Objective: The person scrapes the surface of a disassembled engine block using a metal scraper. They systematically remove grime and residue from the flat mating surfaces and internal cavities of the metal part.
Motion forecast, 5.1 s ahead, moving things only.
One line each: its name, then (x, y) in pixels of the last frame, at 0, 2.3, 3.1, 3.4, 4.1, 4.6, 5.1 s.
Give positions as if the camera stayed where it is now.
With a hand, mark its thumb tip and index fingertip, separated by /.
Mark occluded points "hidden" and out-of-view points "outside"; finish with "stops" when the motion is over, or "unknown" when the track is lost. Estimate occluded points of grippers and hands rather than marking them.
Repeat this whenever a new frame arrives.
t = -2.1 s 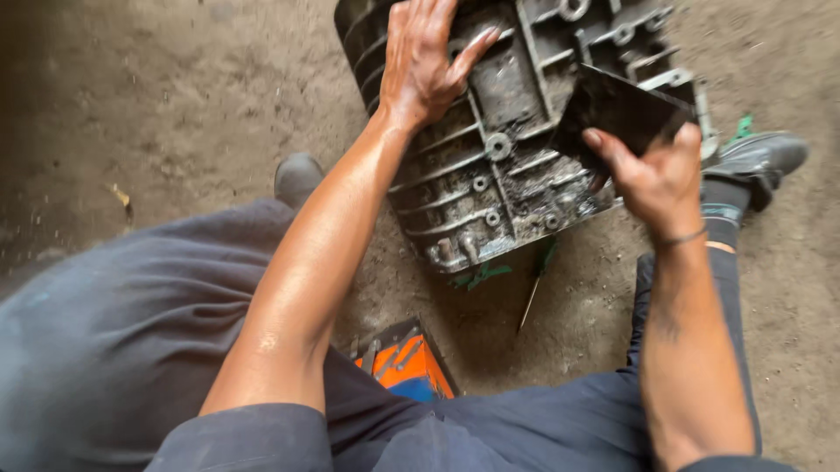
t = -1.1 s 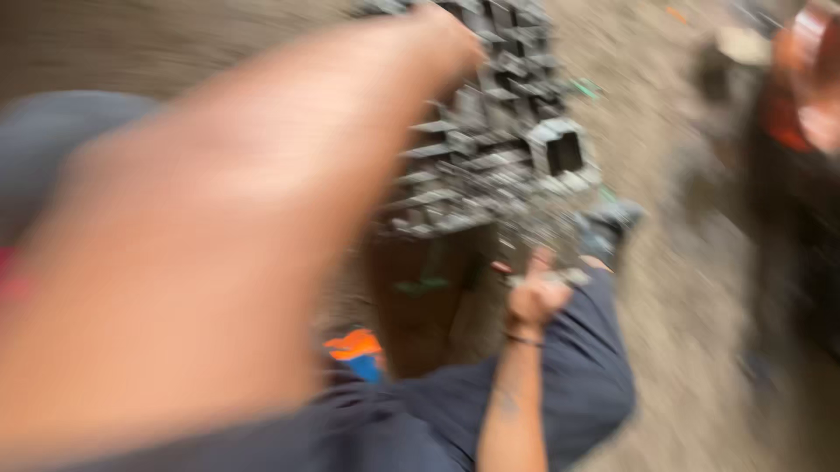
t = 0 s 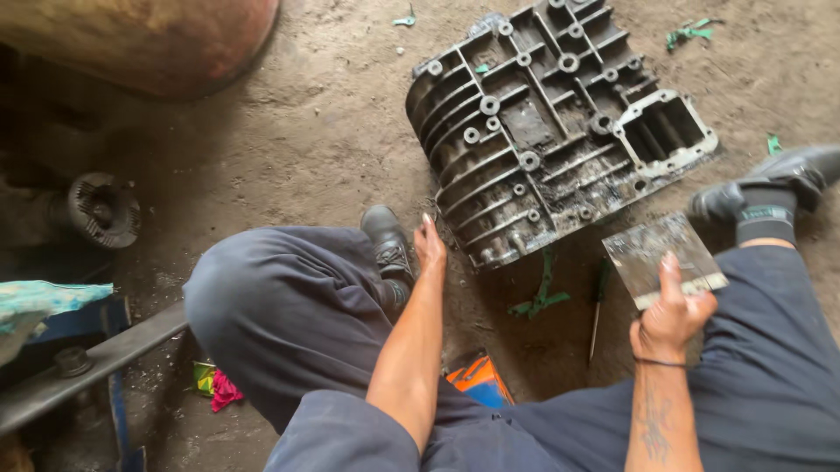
ribbed gray metal engine block: (545, 131) outside (514, 139) (510, 155) (511, 153) (506, 159) (505, 160)
flat rectangular metal scraper: (663, 261) (834, 315) (813, 282) (731, 270) (538, 188) (504, 191) (559, 186)
left hand: (424, 216)/(428, 228) outside (475, 182)/(431, 154) (471, 194)/(431, 169) (458, 194)/(422, 174) (452, 195)/(419, 176) (452, 199)/(420, 179)
right hand: (668, 255)/(675, 248) (834, 319)/(836, 318) (810, 298)/(835, 320) (734, 280)/(753, 283) (533, 192)/(541, 195) (505, 207)/(509, 184) (549, 195)/(566, 227)

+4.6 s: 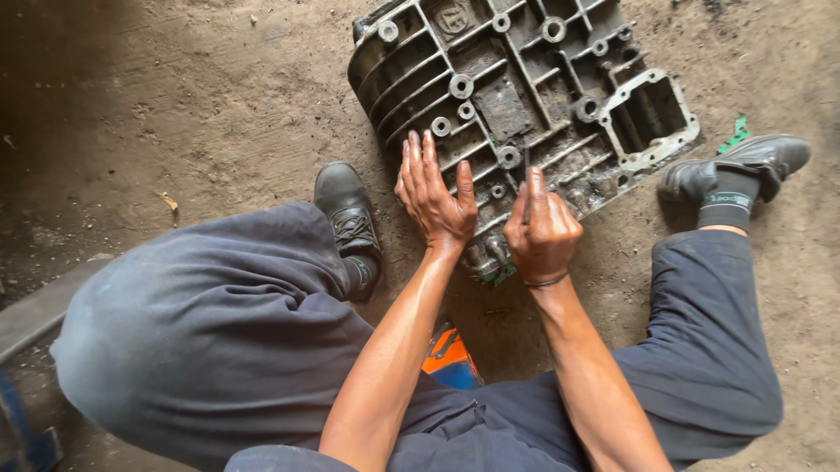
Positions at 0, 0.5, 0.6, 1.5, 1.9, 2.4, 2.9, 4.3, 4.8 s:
ribbed gray metal engine block: (517, 115) (516, 119) (514, 121) (515, 120) (513, 120) (506, 119) (500, 119) (513, 112) (498, 120)
flat rectangular metal scraper: (528, 170) (588, 170) (544, 175) (581, 127) (552, 158) (579, 159) (597, 161) (640, 141) (593, 166)
left hand: (463, 163)/(424, 133) (463, 168)/(424, 137) (462, 169)/(423, 138) (465, 172)/(427, 141) (465, 174)/(428, 142) (463, 174)/(425, 142) (461, 172)/(424, 142) (387, 109)/(351, 113) (480, 96)/(469, 30)
right hand: (525, 187)/(537, 165) (575, 180)/(586, 216) (548, 181)/(560, 182) (573, 154)/(569, 151) (557, 158)/(562, 173) (569, 167)/(580, 168) (593, 153)/(616, 182) (660, 139)/(658, 131) (596, 158)/(597, 168)

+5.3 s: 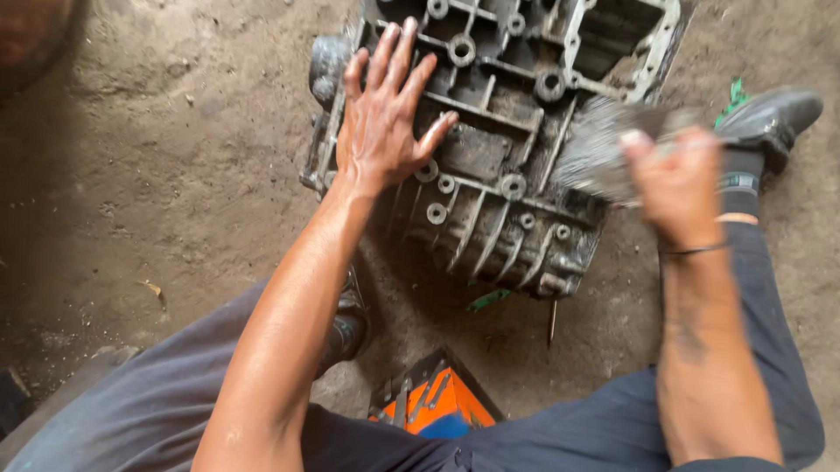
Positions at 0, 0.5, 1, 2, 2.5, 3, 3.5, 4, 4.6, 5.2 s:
flat rectangular metal scraper: (617, 149) (576, 141) (601, 149) (633, 144) (598, 135) (583, 139) (594, 135) (661, 107) (632, 125) (611, 121)
right hand: (621, 139)/(636, 155) (581, 127)/(603, 134) (614, 130)/(616, 135) (621, 131)/(618, 131) (597, 116)/(617, 129) (597, 110)/(618, 125) (629, 113)/(637, 114) (643, 102)/(649, 111) (635, 104)/(657, 125) (635, 97)/(682, 119)

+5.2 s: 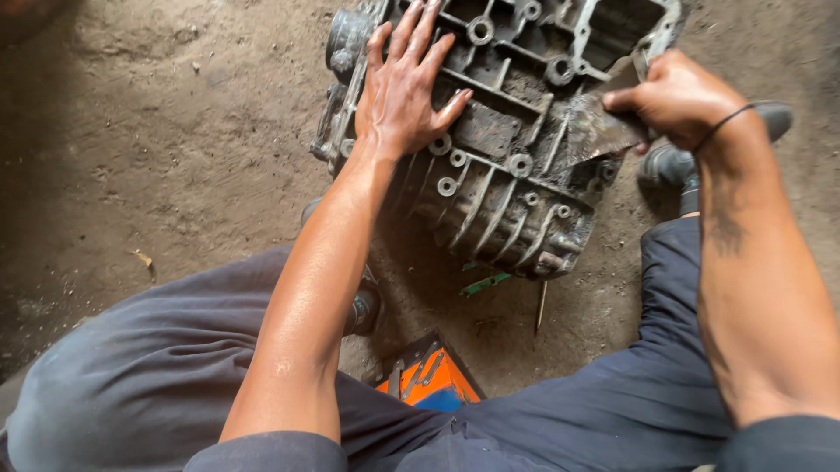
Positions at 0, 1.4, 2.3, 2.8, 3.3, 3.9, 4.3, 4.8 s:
flat rectangular metal scraper: (605, 118) (617, 108) (614, 114) (648, 85) (633, 91) (629, 87) (639, 99) (651, 83)
right hand: (627, 96)/(670, 116) (629, 84)/(646, 103) (615, 87)/(623, 104) (626, 75)/(626, 97) (633, 69)/(634, 94) (627, 63)/(629, 86) (642, 66)/(646, 88) (649, 67)/(644, 82)

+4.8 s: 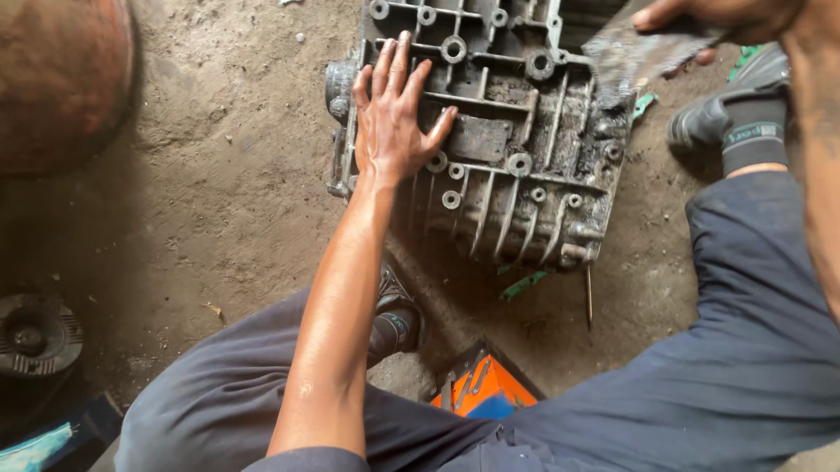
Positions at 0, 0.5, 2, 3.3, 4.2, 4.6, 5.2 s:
flat rectangular metal scraper: (643, 50) (625, 85) (646, 63) (609, 98) (583, 112) (594, 111) (607, 92)
right hand: (633, 35)/(636, 50) (646, 36)/(659, 62) (622, 52)/(645, 69) (604, 76)/(617, 91) (590, 94)/(585, 101) (599, 92)/(594, 105) (607, 67)/(610, 72)

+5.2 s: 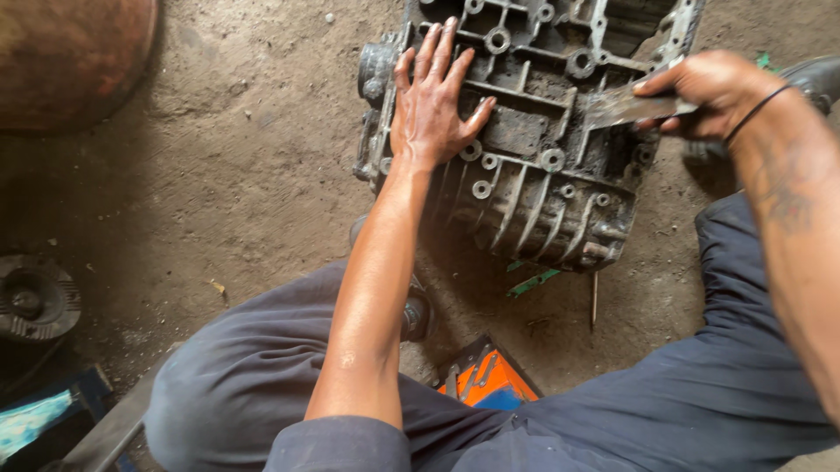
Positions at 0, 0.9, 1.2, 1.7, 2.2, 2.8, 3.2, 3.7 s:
flat rectangular metal scraper: (635, 105) (685, 63) (709, 47) (711, 60) (663, 74) (697, 49) (688, 51) (625, 96)
right hand: (640, 81)/(640, 86) (690, 54)/(715, 57) (717, 54)/(735, 70) (706, 59)/(726, 73) (652, 73)/(672, 95) (670, 51)/(687, 86) (680, 47)/(695, 82) (644, 84)/(661, 104)

